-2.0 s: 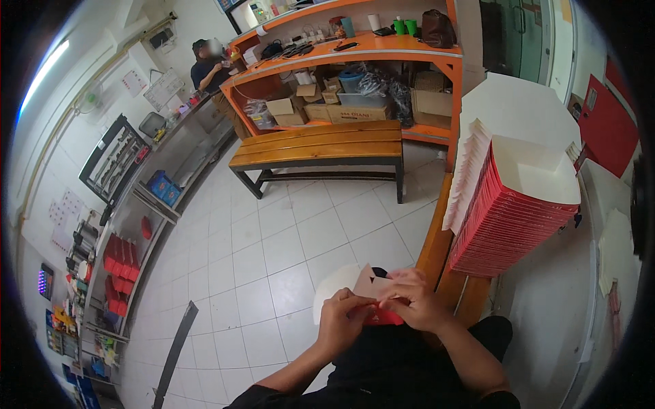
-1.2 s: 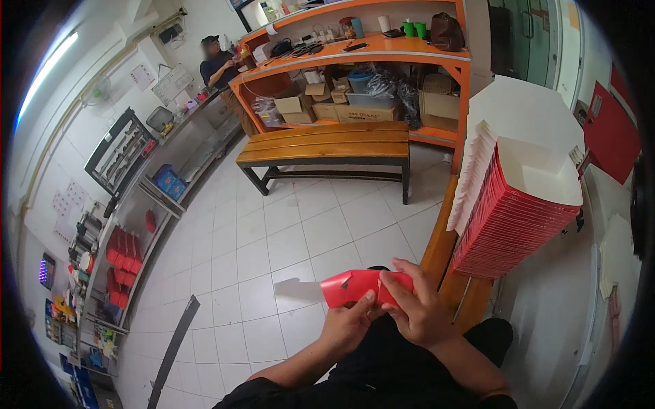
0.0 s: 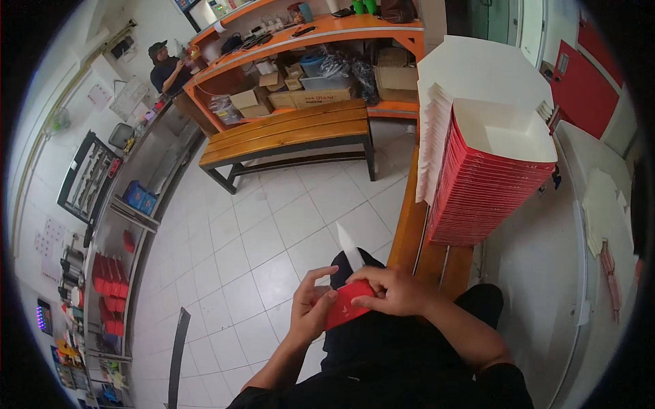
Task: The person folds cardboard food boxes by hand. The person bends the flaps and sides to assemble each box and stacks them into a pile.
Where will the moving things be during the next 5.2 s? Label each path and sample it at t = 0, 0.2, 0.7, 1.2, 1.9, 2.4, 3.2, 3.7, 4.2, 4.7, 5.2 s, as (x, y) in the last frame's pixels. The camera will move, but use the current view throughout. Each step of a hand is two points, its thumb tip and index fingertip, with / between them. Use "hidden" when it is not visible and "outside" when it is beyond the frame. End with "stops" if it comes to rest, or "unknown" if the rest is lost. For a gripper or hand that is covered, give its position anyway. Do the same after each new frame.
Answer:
red and white cardboard food box: (348, 299) (348, 293) (423, 172) (541, 82) (505, 104) (498, 107) (496, 104) (489, 103) (497, 113) stops
red and white cardboard food box: (606, 215) (606, 215) (606, 215) (606, 215) (606, 215) (606, 215) (606, 215) (606, 215) (606, 215) (606, 215) (629, 249)
left hand: (336, 293)/(334, 270) (348, 294)/(339, 260) (335, 200)/(322, 137) (514, 92)/(501, 44) (467, 165)/(451, 126) (459, 162)/(455, 136) (460, 163)/(463, 135) (455, 163)/(460, 132) (459, 164)/(464, 135) (463, 162)/(475, 139) (479, 210)/(480, 193)
right hand: (357, 295)/(354, 280) (363, 292)/(357, 279) (495, 212)/(493, 182) (566, 86)/(582, 72) (530, 138)/(539, 123) (533, 122)/(533, 120) (501, 92)/(504, 57) (506, 89)/(524, 85) (542, 148)/(548, 140) (613, 253)/(617, 224) (630, 258)/(629, 253)

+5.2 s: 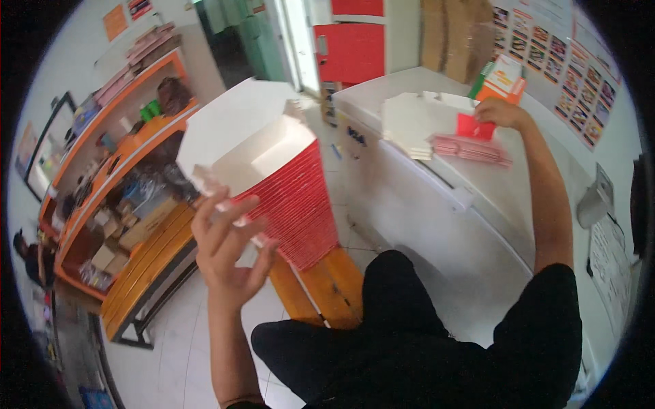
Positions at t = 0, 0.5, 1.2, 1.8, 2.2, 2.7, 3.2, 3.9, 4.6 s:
red and white cardboard food box: (450, 121) (172, 217) (234, 324) (270, 353) (256, 347) (232, 355) (237, 347) (285, 356) (170, 239)
left hand: (269, 237)/(258, 225) (220, 317)/(197, 289) (241, 333)/(247, 329) (277, 352)/(272, 349) (279, 351)/(274, 348) (244, 362)/(234, 342) (243, 349)/(239, 338) (279, 361)/(268, 351) (145, 298)/(103, 254)
right hand: (475, 119)/(473, 117) (225, 318)/(218, 313) (269, 346)/(269, 336) (277, 339)/(268, 327) (286, 340)/(283, 338) (271, 351)/(243, 342) (266, 353)/(237, 340) (290, 353)/(277, 346) (268, 221)/(264, 199)

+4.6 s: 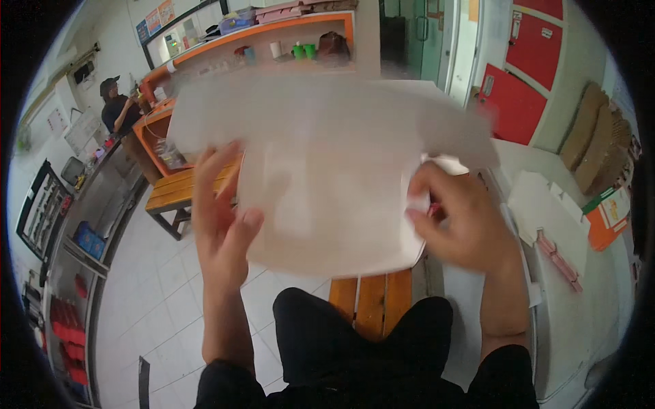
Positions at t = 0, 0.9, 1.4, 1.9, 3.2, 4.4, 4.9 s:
red and white cardboard food box: (333, 179) (417, 128) (416, 131) (414, 140) stops
red and white cardboard food box: (548, 220) (548, 220) (548, 220) (548, 220) (548, 220) (364, 195) (275, 279)
left hand: (258, 212)/(230, 145) (383, 195)/(368, 156) (384, 189)/(379, 170) (385, 192)/(381, 162) (384, 192)/(392, 163) (347, 281)/(358, 245) (271, 281)/(277, 272)
right hand: (411, 217)/(419, 197) (444, 158)/(453, 136) (457, 140)/(453, 129) (436, 149)/(450, 146) (510, 163)/(513, 145) (381, 288)/(378, 275) (295, 322)/(298, 304)

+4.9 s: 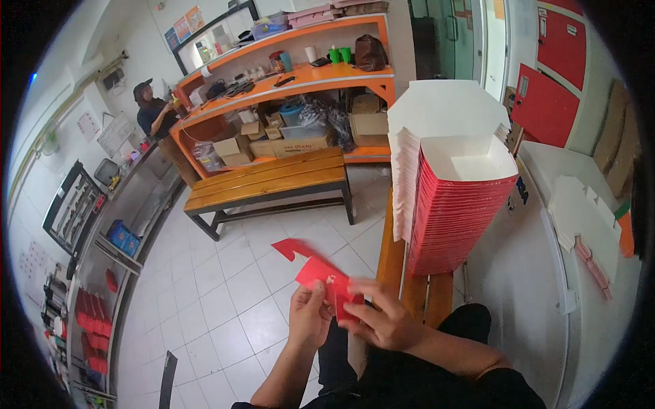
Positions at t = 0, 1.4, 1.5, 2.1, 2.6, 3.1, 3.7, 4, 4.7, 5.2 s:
red and white cardboard food box: (325, 281) (359, 311) (355, 316) (338, 288) (324, 307) (321, 287) (356, 329) (348, 300) (507, 131) (466, 120)
left hand: (320, 283)/(326, 274) (345, 313)/(344, 311) (347, 311)/(345, 308) (354, 345)/(348, 333) (324, 302)/(328, 297) (330, 308)/(324, 292) (344, 329)/(328, 308) (354, 330)/(345, 315) (468, 188)/(463, 144) (439, 196)/(421, 163)
right hand: (343, 324)/(348, 306) (361, 297)/(364, 272) (354, 311)/(351, 294) (381, 260)/(393, 228) (342, 325)/(326, 296) (335, 315)/(332, 281) (355, 324)/(351, 312) (361, 337)/(364, 317) (506, 116)/(516, 94) (494, 150)/(501, 129)

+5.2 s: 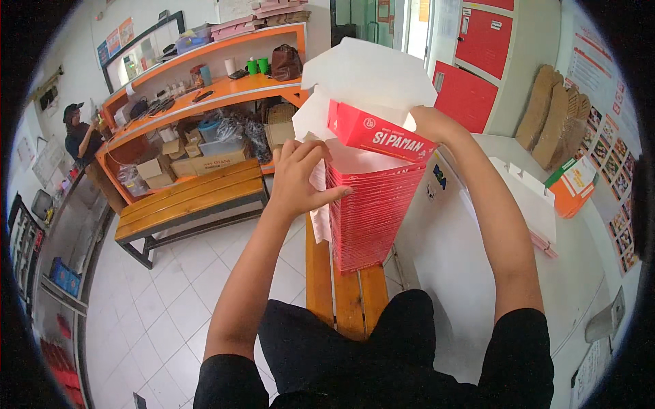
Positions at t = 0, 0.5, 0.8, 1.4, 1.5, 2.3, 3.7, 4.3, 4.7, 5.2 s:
red and white cardboard food box: (374, 118) (369, 130) (366, 132) stops
red and white cardboard food box: (527, 199) (527, 199) (527, 199) (527, 199) (527, 199) (527, 199) (284, 131) (255, 286) (285, 278) (300, 318)
left hand: (348, 192)/(327, 162) (344, 188)/(333, 171) (346, 189)/(336, 155) (344, 191)/(342, 166) (343, 192)/(339, 165) (344, 192)/(337, 164) (369, 278)/(342, 213) (250, 291)/(253, 284) (288, 289)/(288, 277) (285, 318)/(283, 315)
right hand: (403, 142)/(411, 122) (409, 136)/(406, 124) (404, 141)/(405, 130) (382, 136)/(403, 129) (384, 132)/(405, 127) (513, 197)/(503, 169) (365, 189)/(350, 177) (275, 313)/(283, 299) (296, 300)/(302, 289) (300, 304)/(301, 291)

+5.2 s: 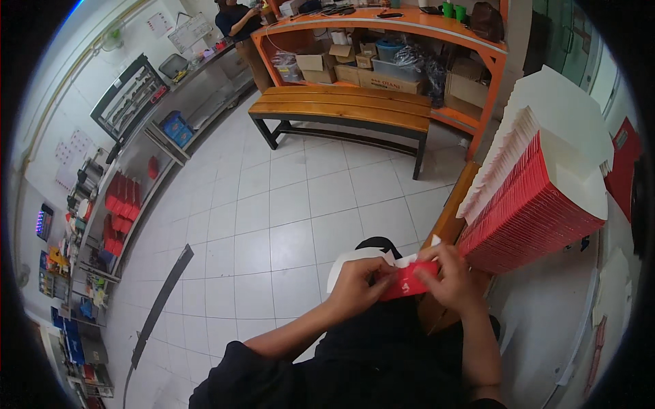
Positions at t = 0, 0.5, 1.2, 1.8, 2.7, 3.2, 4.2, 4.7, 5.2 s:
red and white cardboard food box: (399, 278) (385, 245) (384, 256) (387, 242) (396, 242) (600, 148) (571, 142) (566, 151) (560, 153)
left hand: (394, 277)/(394, 273) (391, 286)/(393, 282) (395, 256)/(394, 248) (391, 259)/(394, 240) (404, 279)/(382, 239) (585, 167)/(592, 109) (533, 196)/(534, 161) (530, 198)/(551, 162) (526, 199)/(548, 180)
right hand: (417, 273)/(426, 260) (432, 244)/(447, 221) (404, 277)/(406, 246) (392, 272)/(400, 240) (407, 301)/(414, 281) unknown

